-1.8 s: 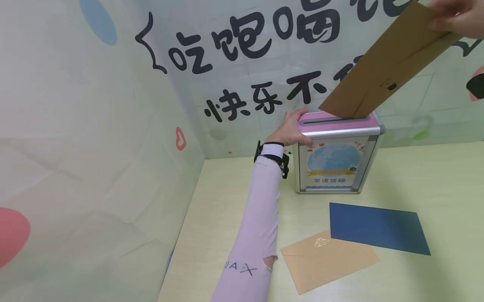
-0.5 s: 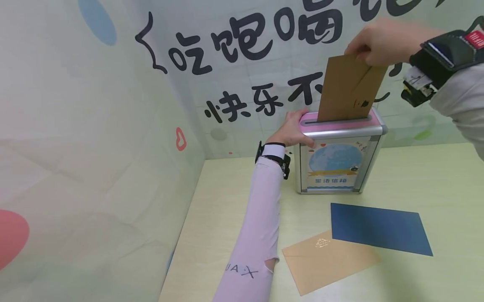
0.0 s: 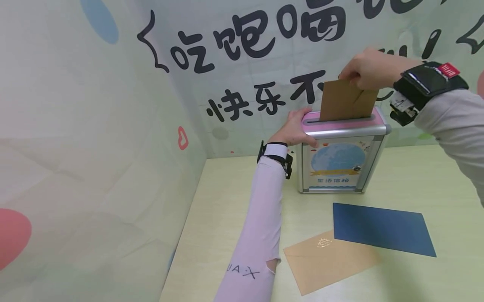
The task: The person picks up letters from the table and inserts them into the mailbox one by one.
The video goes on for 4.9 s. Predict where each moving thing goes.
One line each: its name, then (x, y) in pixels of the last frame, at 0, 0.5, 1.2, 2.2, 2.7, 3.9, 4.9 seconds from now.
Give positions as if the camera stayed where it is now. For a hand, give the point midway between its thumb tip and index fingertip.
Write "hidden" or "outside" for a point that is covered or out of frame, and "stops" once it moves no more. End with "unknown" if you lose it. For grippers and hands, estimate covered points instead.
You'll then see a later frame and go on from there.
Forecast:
dark brown envelope: (348, 106) (341, 116) hidden hidden hidden hidden hidden
right hand: (341, 82) (330, 101) (348, 101) (385, 136) (386, 167) (384, 214) (386, 227)

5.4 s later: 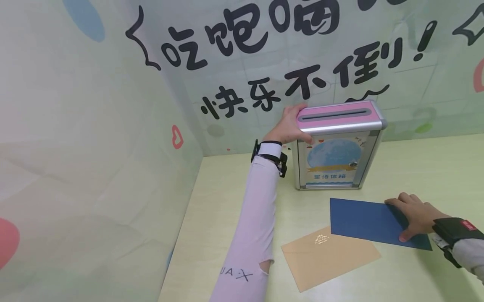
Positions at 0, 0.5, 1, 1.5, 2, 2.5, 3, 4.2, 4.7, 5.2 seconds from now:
dark blue envelope: (379, 223) (381, 224) (381, 219) (378, 209) (367, 194) (364, 182) (376, 166) (381, 115) (378, 89) (378, 62)
right hand: (381, 219) (386, 216) (388, 205) (388, 194) (384, 188) (384, 186) (378, 177) (376, 139) (372, 118) (369, 98)

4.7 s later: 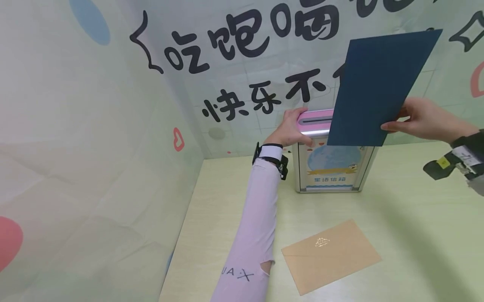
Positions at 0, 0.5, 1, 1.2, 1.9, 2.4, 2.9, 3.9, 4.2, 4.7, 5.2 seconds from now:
dark blue envelope: (377, 92) (377, 66) (368, 57) (358, 59) (343, 77) (327, 107) hidden hidden hidden hidden hidden
left hand: (304, 127) (304, 127) (305, 127) (304, 127) (305, 127) (305, 127) (304, 129) (305, 128) (305, 126) (293, 122) (286, 153)
right hand: (371, 121) (368, 102) (365, 92) (360, 92) (351, 103) (342, 107) (347, 100) (343, 124) stops

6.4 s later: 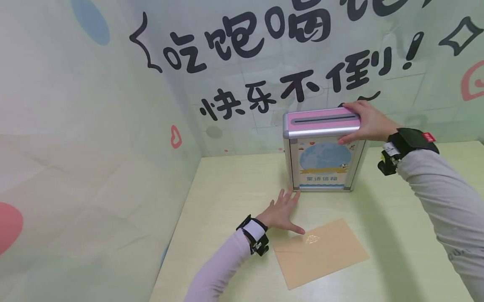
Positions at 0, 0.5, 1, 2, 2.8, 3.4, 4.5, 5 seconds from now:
tan envelope with gold emblem: (321, 253) (321, 253) (321, 253) (317, 251) (304, 241) (297, 216) (269, 163) (251, 128)
left hand: (296, 208) (307, 225) (313, 238) (308, 239) (287, 219) (275, 205) (253, 169) (236, 137)

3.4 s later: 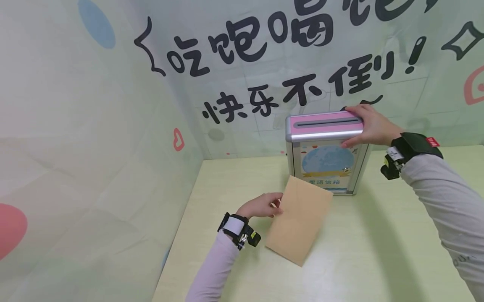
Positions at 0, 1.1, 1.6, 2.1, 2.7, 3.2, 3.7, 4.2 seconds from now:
tan envelope with gold emblem: (299, 220) (271, 165) (254, 131) (251, 100) (288, 75) (320, 76) (324, 79) (327, 95)
left hand: (278, 208) (255, 171) (238, 140) (235, 116) (263, 89) (289, 87) (294, 88) (299, 104)

